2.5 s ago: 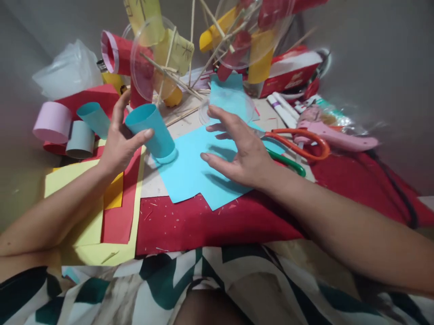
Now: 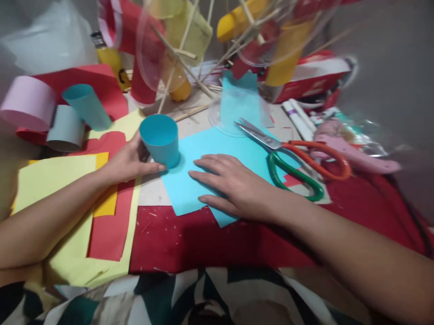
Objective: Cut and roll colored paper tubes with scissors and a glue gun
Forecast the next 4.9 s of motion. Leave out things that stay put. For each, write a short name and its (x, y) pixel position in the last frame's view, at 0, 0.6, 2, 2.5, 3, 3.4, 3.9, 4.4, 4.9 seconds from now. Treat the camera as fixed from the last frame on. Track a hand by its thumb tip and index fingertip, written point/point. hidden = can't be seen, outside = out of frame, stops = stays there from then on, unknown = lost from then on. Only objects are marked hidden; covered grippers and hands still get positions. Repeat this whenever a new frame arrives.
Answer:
light blue paper tube: (161, 142) (161, 142) (169, 147) (168, 150) (167, 152) (169, 155) (169, 161) (168, 151) (164, 137)
pink hot glue gun: (346, 152) (346, 152) (346, 152) (346, 152) (334, 137) (355, 117) outside outside (295, 99)
right hand: (200, 197)/(189, 176) (203, 198)/(187, 179) (194, 121)/(212, 131) (282, 140)/(274, 123) (335, 151)/(330, 135) (369, 133)/(360, 117) outside (429, 94)/(383, 119) (257, 118)/(258, 137)

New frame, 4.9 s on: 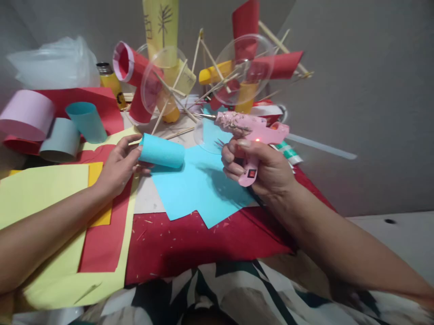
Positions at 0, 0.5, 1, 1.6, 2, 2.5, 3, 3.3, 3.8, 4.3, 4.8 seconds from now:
light blue paper tube: (162, 152) (165, 160) (163, 155) (165, 145) (188, 157) (187, 156) (177, 155) (170, 150) (184, 189) (195, 164) (196, 165)
pink hot glue gun: (252, 134) (235, 149) (236, 151) (246, 151) (239, 151) (240, 148) (244, 156) (262, 145) (256, 158) (243, 149) (237, 148)
left hand: (146, 147)/(143, 139) (152, 153)/(146, 154) (135, 144)/(125, 144) (153, 152)/(134, 122) (160, 176)/(163, 155) (167, 181)/(175, 171) (165, 159)/(170, 162) (160, 162)/(152, 167) (183, 201)/(197, 196) (193, 186)/(211, 173) (194, 203)/(221, 196)
right hand: (233, 142)/(234, 154) (214, 154)/(215, 165) (216, 156)/(215, 167) (217, 154)/(219, 165) (211, 157)/(217, 162) (211, 159)/(218, 157) (208, 166)/(214, 169) (225, 151)/(225, 159) (214, 172)/(213, 168) (215, 159)/(211, 162) (209, 159)/(214, 159)

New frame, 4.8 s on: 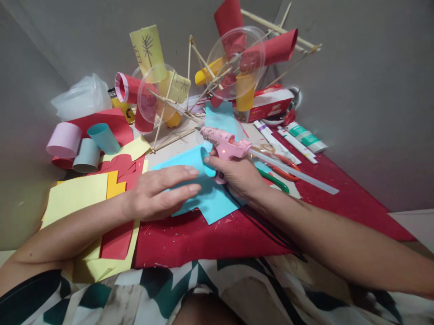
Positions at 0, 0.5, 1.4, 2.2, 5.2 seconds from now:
light blue paper tube: (186, 165) (187, 179) (186, 198) (185, 169) (199, 165)
pink hot glue gun: (227, 144) (233, 149) (226, 163) (237, 152) (251, 149)
left hand: (184, 199)/(199, 191) (164, 149)/(163, 144) (191, 191)/(217, 166) (190, 175)/(194, 140) (183, 147)/(180, 158)
right hand: (200, 158)/(209, 158) (206, 161)/(208, 160) (198, 172)/(201, 170) (200, 166)/(204, 169) (218, 159)/(222, 161)

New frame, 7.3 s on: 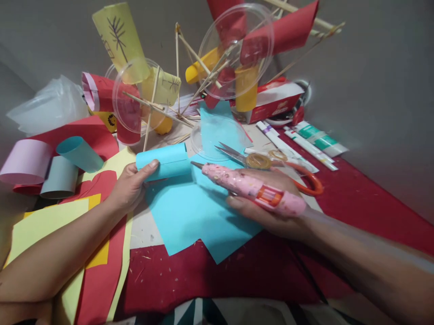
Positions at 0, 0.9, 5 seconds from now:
pink hot glue gun: (252, 190) (323, 165) hidden
pale yellow paper sheet: (49, 233) (49, 233) (21, 286)
right hand: (223, 199)/(203, 182) (323, 170)/(328, 168) (64, 246)/(58, 223)

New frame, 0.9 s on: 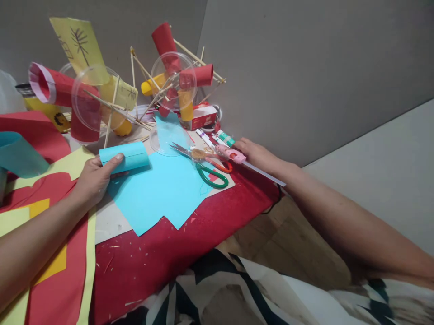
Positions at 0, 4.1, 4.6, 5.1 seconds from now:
pale yellow paper sheet: (14, 230) outside outside outside
right hand: (232, 158)/(234, 157) outside outside (94, 158)/(73, 144)

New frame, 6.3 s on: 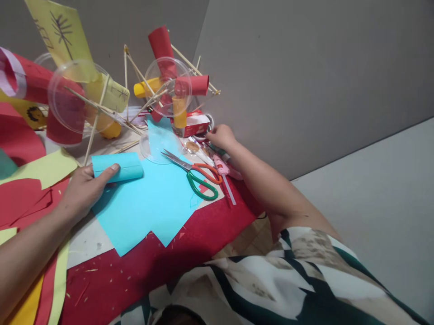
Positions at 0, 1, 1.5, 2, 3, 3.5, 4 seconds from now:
light blue paper tube: (118, 167) (105, 166) (104, 167) (103, 169) (120, 172) (125, 180) (125, 181)
small red scissors: (205, 137) (131, 170) (77, 195) (100, 193) (161, 191) (157, 192) (157, 192)
left hand: (122, 168)/(117, 177) (97, 158)/(109, 164) unknown
right hand: (204, 135)/(209, 136) (145, 177)/(146, 183) (73, 206)/(93, 209) (84, 209)/(105, 204) (152, 207)/(172, 200) (154, 211)/(170, 204) (156, 207)/(174, 204)

